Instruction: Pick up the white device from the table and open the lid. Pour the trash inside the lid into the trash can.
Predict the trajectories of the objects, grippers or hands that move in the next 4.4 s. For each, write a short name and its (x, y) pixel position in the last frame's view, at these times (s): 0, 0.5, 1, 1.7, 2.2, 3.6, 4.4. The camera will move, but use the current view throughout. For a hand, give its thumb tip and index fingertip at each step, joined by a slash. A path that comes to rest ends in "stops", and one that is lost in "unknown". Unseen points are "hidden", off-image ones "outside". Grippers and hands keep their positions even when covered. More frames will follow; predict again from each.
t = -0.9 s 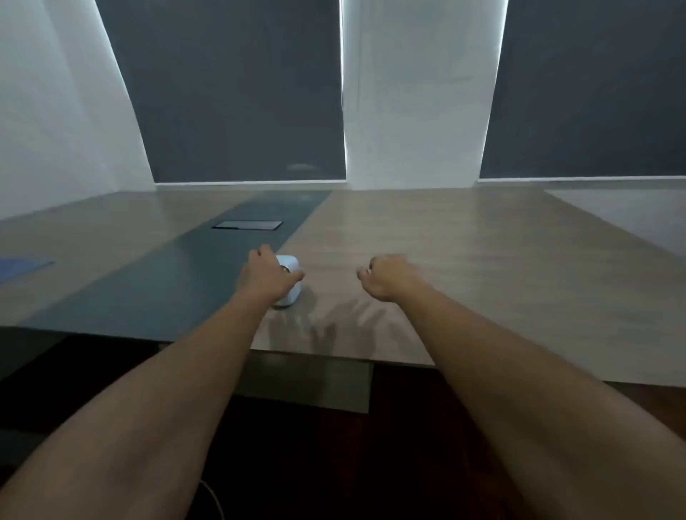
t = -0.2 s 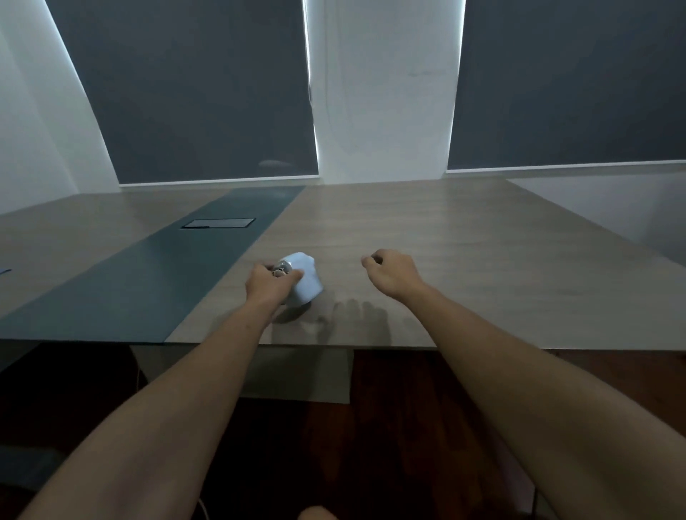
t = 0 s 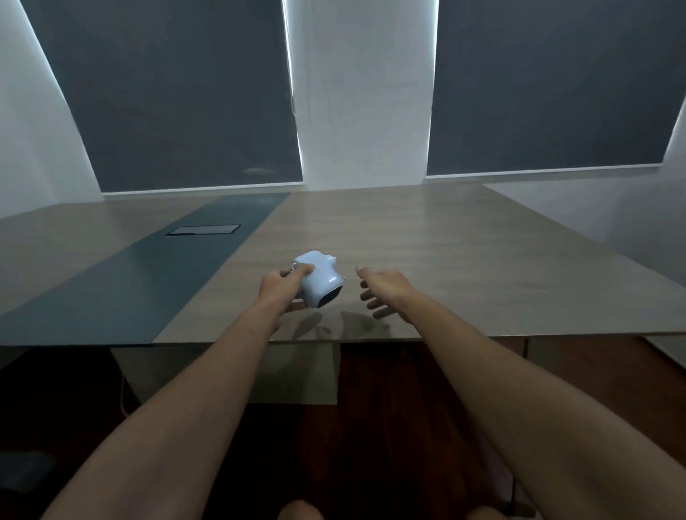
white pencil sharpener device: (318, 279) (378, 279) (406, 271) (392, 292) (399, 308) stops
small translucent shavings tray (lid): hidden hidden hidden (453, 288) (508, 287) outside outside
left hand: (312, 268)/(304, 275) (370, 262)/(369, 268) (397, 257)/(394, 257) (398, 295)/(375, 269) (443, 257)/(411, 238) outside outside
right hand: (358, 269)/(360, 292) (384, 263)/(382, 289) (419, 256)/(416, 274) (462, 283)/(469, 277) (520, 287)/(526, 276) outside outside

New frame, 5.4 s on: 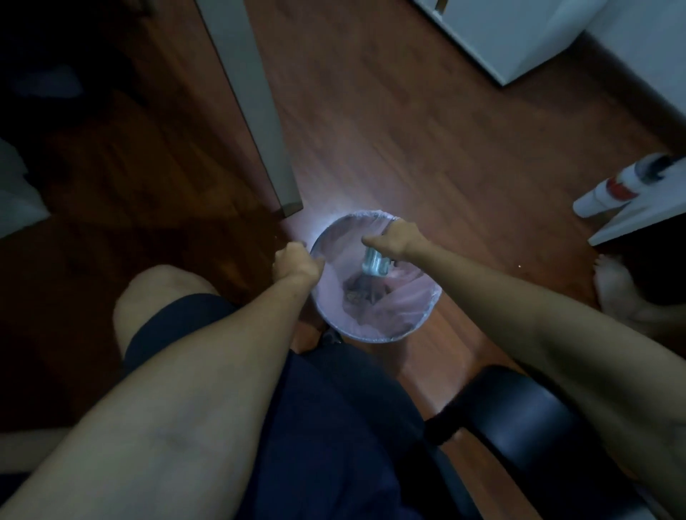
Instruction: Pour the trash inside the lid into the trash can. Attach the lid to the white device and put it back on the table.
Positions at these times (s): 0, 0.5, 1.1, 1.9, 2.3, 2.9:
small translucent shavings tray (lid): (377, 261) (356, 99) hidden hidden hidden hidden
left hand: (320, 256)/(306, 251) (286, 97)/(261, 105) unknown
right hand: (362, 239)/(382, 257) (337, 25)/(363, 90) unknown

